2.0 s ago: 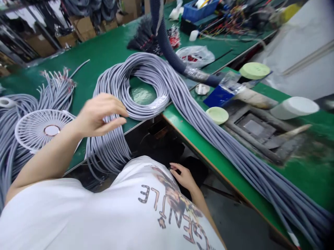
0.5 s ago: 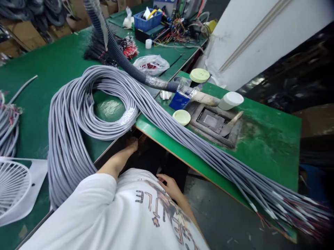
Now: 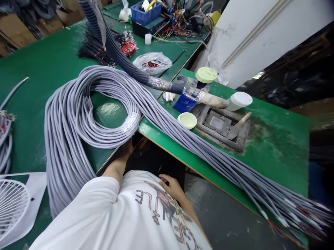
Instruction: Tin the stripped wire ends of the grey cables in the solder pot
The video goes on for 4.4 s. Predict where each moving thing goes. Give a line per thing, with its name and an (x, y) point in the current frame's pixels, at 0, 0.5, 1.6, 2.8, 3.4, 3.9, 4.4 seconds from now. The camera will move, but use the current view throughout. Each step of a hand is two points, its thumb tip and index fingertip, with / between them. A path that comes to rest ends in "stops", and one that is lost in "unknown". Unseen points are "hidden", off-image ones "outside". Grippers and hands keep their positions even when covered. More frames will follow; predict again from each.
left hand: (135, 147)/(131, 136) (162, 178)/(162, 173) (179, 137)/(177, 122) unknown
right hand: (161, 181)/(158, 176) (210, 181)/(209, 170) (236, 176)/(237, 158) (238, 192)/(235, 185) (242, 189)/(237, 181) (207, 185)/(203, 179) (196, 182)/(190, 170)

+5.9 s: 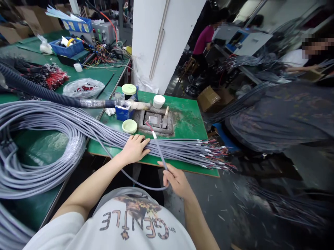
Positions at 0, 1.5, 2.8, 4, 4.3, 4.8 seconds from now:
single grey cable with stripped end: (149, 188) (139, 195) (134, 177) (142, 176) (142, 175) (144, 172)
left hand: (150, 150)/(151, 141) (142, 155)/(143, 155) (140, 152)/(140, 153) (120, 132)/(119, 137) (121, 131)/(121, 132) (121, 132)/(122, 134)
right hand: (164, 171)/(157, 162) (150, 168)/(148, 174) (145, 152)/(146, 153) (132, 124)/(134, 125) (132, 125)/(133, 126) (141, 121)/(142, 122)

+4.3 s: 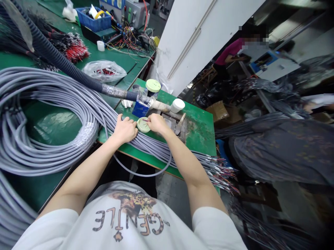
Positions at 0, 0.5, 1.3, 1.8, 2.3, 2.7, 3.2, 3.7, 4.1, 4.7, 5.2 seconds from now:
single grey cable with stripped end: (146, 176) (149, 174) (153, 175) (154, 174) (150, 175) (153, 174) (152, 176) (151, 177) (147, 188) (143, 183) (140, 183)
left hand: (136, 127)/(135, 127) (136, 127)/(135, 129) (136, 126)/(138, 122) (136, 127)/(138, 122) (136, 127)/(137, 124) (135, 127)/(137, 123) (136, 127)/(139, 122) (139, 126)/(140, 121) (159, 149)/(158, 146) (156, 150)/(158, 152) (155, 154)/(153, 157)
right hand: (147, 123)/(148, 123) (158, 121)/(159, 122) (173, 124)/(174, 124) (169, 121)/(171, 124) (149, 123)/(149, 124) (166, 120)/(168, 122) (173, 124)/(174, 125) (175, 123)/(178, 128) (160, 146)/(160, 150) (158, 157)/(155, 160) (153, 162)/(152, 161)

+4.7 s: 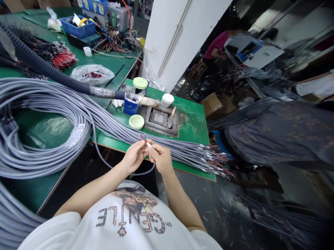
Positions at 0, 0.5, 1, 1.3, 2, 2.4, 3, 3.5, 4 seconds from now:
single grey cable with stripped end: (136, 174) (133, 175) (112, 174) (112, 177) (113, 175) (112, 176) (113, 172) (113, 173) (116, 169)
left hand: (146, 142)/(148, 144) (145, 146)/(145, 149) (151, 159)/(150, 162) (152, 162)/(150, 166) (151, 162)/(150, 166) (151, 162)/(150, 165) (152, 162)/(149, 162) (150, 159)/(149, 161) (152, 165)/(152, 167)
right hand: (148, 149)/(146, 152) (144, 154)/(144, 154) (151, 146)/(151, 150) (183, 138)/(183, 146) (156, 147)/(160, 152) (190, 144)/(194, 153) (155, 149)/(156, 152) (165, 150)/(164, 147) (154, 158)/(154, 159)

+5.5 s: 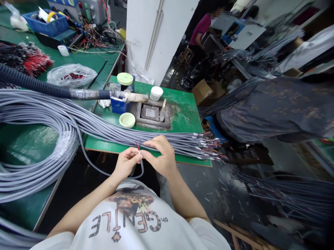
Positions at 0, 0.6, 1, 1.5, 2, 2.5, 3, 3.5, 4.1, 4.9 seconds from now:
single grey cable with stripped end: (109, 175) (109, 177) (104, 179) (105, 176) (135, 188) (140, 167) (140, 164) (146, 160) (151, 154) (119, 172)
left hand: (142, 155)/(141, 155) (148, 160)/(144, 161) (146, 153)/(141, 156) (145, 153)/(143, 154) (138, 141)/(140, 137) (134, 152)/(137, 150) (130, 145)/(134, 144) (129, 145)/(133, 143) (130, 144)/(133, 143) (135, 143)/(141, 150)
right hand: (143, 149)/(144, 146) (147, 143)/(150, 151) (162, 137)/(162, 137) (147, 139)/(147, 142) (148, 143)/(143, 137) (138, 110)/(136, 110) (130, 109)/(130, 110) (144, 101)/(143, 102) (158, 102)/(156, 103) (144, 155)/(137, 154)

